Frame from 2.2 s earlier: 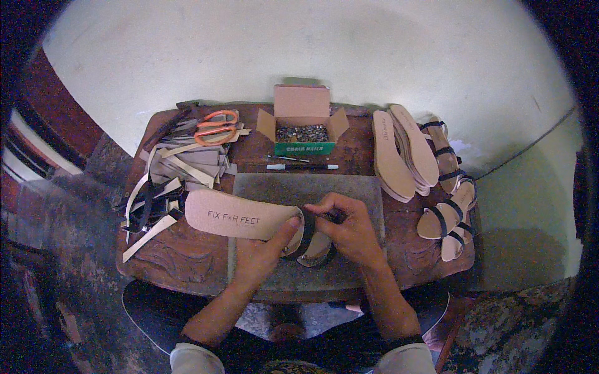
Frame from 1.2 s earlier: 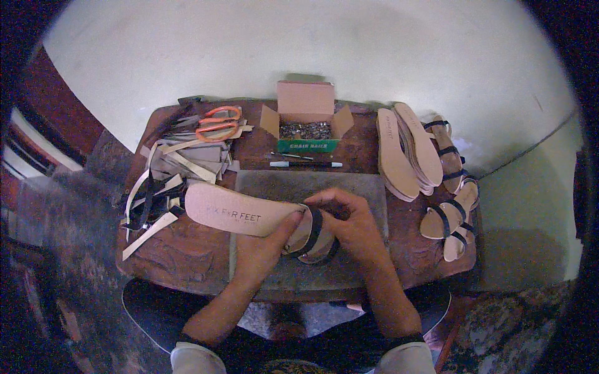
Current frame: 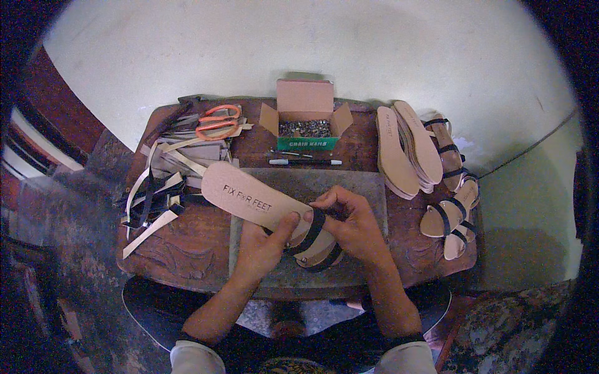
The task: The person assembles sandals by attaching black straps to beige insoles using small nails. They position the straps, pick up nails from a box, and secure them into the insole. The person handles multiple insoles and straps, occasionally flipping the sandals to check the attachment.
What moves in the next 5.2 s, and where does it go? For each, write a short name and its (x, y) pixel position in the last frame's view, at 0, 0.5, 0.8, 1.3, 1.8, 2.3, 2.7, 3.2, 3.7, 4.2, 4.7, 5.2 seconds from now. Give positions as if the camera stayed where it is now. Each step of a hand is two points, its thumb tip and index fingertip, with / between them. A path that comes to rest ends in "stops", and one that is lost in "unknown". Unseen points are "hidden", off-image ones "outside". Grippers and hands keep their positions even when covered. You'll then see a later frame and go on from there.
beige sandal insole with two black front straps: (276, 212) (291, 215) (297, 221) (309, 207) (315, 210) (318, 224) (307, 230) stops
black strap with beige underside: hidden hidden hidden hidden hidden hidden (201, 198) (205, 193) (221, 211) (264, 251) (271, 222) (313, 256)
left hand: (294, 215)/(291, 207) (288, 209)/(284, 203) (286, 205)/(285, 202) (291, 201)/(291, 196) (268, 194)/(272, 192) (253, 225)/(247, 217) (205, 211)/(213, 210) (202, 212)/(208, 206) (212, 213)/(216, 207) (235, 204)/(243, 214) (239, 156)/(244, 173) (302, 190)/(303, 212)
right hand: (309, 219)/(315, 209) (332, 219)/(322, 203) (336, 229)/(326, 209) (351, 224)/(348, 198) (359, 220)/(352, 206) (342, 202)/(337, 188) (216, 209)/(217, 197) (220, 205)/(222, 188) (253, 237)/(259, 220) (290, 293)/(295, 274) (302, 270)/(309, 270) (323, 237)/(314, 221)

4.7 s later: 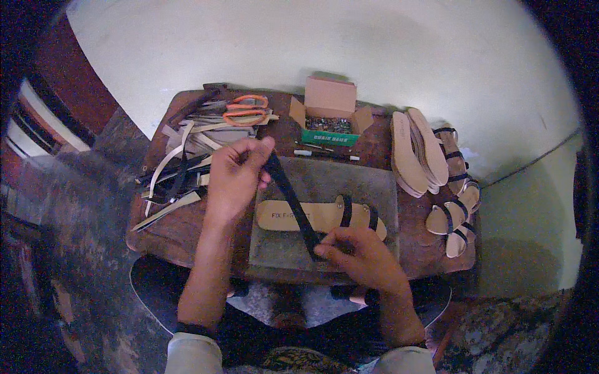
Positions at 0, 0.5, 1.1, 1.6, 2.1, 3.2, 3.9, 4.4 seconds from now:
black strap with beige underside: (294, 206) (331, 237) (385, 166) (330, 144) (307, 146) (296, 151) stops
left hand: (271, 143)/(273, 159) (327, 178)/(324, 198) (286, 219)/(274, 195) (286, 225)/(280, 208) (290, 218)/(286, 207) (287, 211)/(286, 207) (288, 208)/(285, 204) (297, 212)/(294, 207)
right hand: (318, 252)/(323, 253) (340, 222)/(333, 207) (354, 187)/(354, 179) (311, 182)/(308, 173) (297, 189)/(292, 180) (328, 143)/(330, 141) (322, 122)/(322, 115) (344, 194)/(342, 185)

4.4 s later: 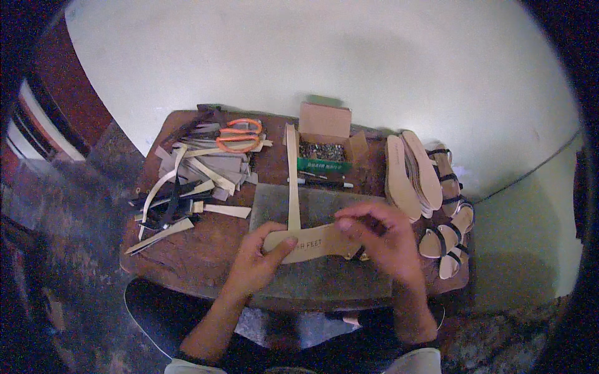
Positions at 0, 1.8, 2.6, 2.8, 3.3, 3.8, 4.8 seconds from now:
black strap with beige underside: (293, 178) (300, 178) (312, 177) (310, 177) (314, 180) (321, 185) (327, 191)
small metal nail: (337, 223) (299, 238) (296, 238) (296, 239) (295, 239) stops
right hand: (341, 226)/(339, 217) (305, 240)/(311, 215) (302, 242)/(307, 222) (302, 242)/(306, 224) (301, 242)/(304, 229) stops

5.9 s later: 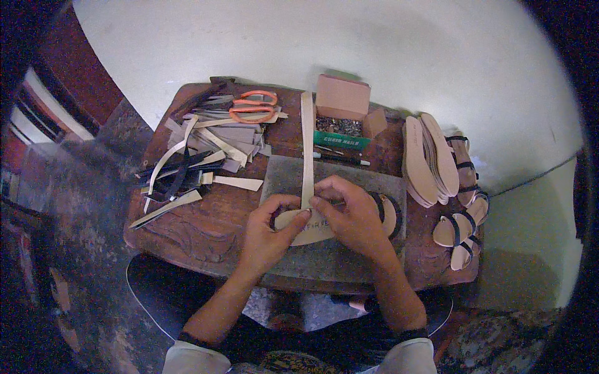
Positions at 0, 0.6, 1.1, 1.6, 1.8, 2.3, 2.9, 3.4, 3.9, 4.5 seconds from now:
beige sandal insole with two black front straps: (329, 224) (327, 226) (330, 219) (325, 188) (318, 180) (303, 164) (302, 160) (297, 160) (294, 163) (273, 189)
black strap with beige underside: (308, 151) (308, 151) (306, 151) (318, 229) (310, 223) (302, 216) (320, 222) (317, 229) (336, 230) (338, 232)
left hand: (308, 217)/(301, 205) (307, 215)/(301, 210) (304, 213)/(300, 209) (289, 205)/(287, 195) (277, 199)/(276, 187) (275, 201)/(269, 186) (297, 224)/(284, 199) (297, 223)/(287, 206) (312, 227)/(300, 202) (313, 226)/(313, 212)
right hand: (315, 202)/(318, 192) (315, 206)/(317, 193) (307, 170)/(310, 160) (320, 229)/(310, 208) (325, 249)/(318, 231) (324, 250)/(327, 238) (343, 220)/(338, 199) (324, 222)/(331, 205) (336, 221)/(344, 203) (336, 228)/(338, 207)

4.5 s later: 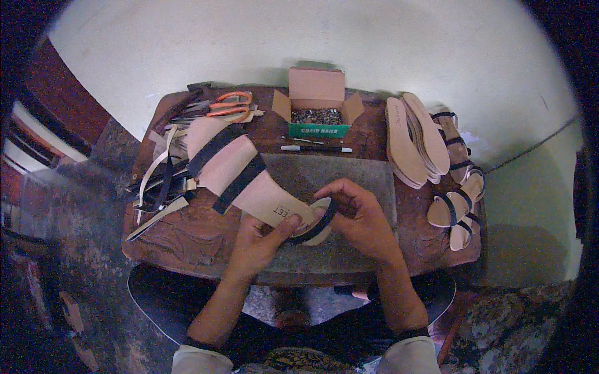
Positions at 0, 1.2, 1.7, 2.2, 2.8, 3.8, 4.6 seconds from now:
beige sandal insole with two black front straps: (253, 187) (234, 191) (238, 197) (236, 200) (235, 205) (233, 200) (246, 193)
black strap with beige underside: (323, 223) (306, 219) (321, 218) (318, 218) (319, 219) (311, 215) (306, 204)
left hand: (296, 219)/(296, 205) (282, 207)/(285, 205) (292, 213)/(289, 205) (290, 213)/(283, 201) (293, 215)/(287, 204) (285, 209)/(280, 199) (290, 201)/(281, 188)
right hand: (320, 219)/(319, 198) (315, 217)/(306, 197) (305, 213)/(309, 197) (313, 212)/(313, 197) (313, 209)/(311, 198) (325, 197)/(325, 184) (333, 118)/(335, 116)

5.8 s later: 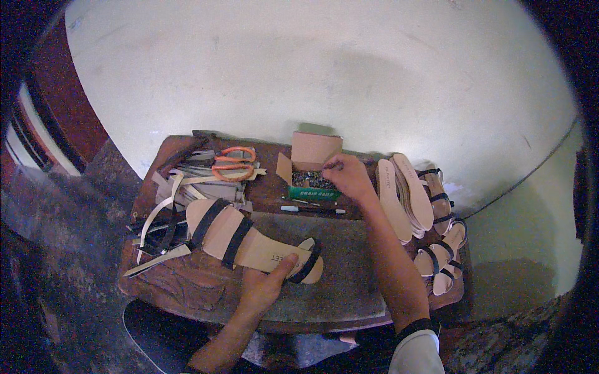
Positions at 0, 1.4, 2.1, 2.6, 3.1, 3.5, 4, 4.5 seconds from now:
small metal nail: (324, 169) hidden hidden (306, 267) (305, 268) stops
left hand: (293, 256)/(285, 247) (295, 260)/(289, 250) (296, 260)/(292, 251) (295, 261)/(290, 251) (296, 262)/(291, 254) (294, 262)/(290, 255) (294, 264)/(288, 262) (295, 265)/(291, 261)
right hand: (324, 173)/(328, 168) (319, 266)/(320, 255) (310, 265)/(312, 256) (311, 262)/(312, 246) (308, 264)/(307, 249) (305, 266)/(308, 254) (306, 266)/(309, 260) (303, 265)/(308, 260)

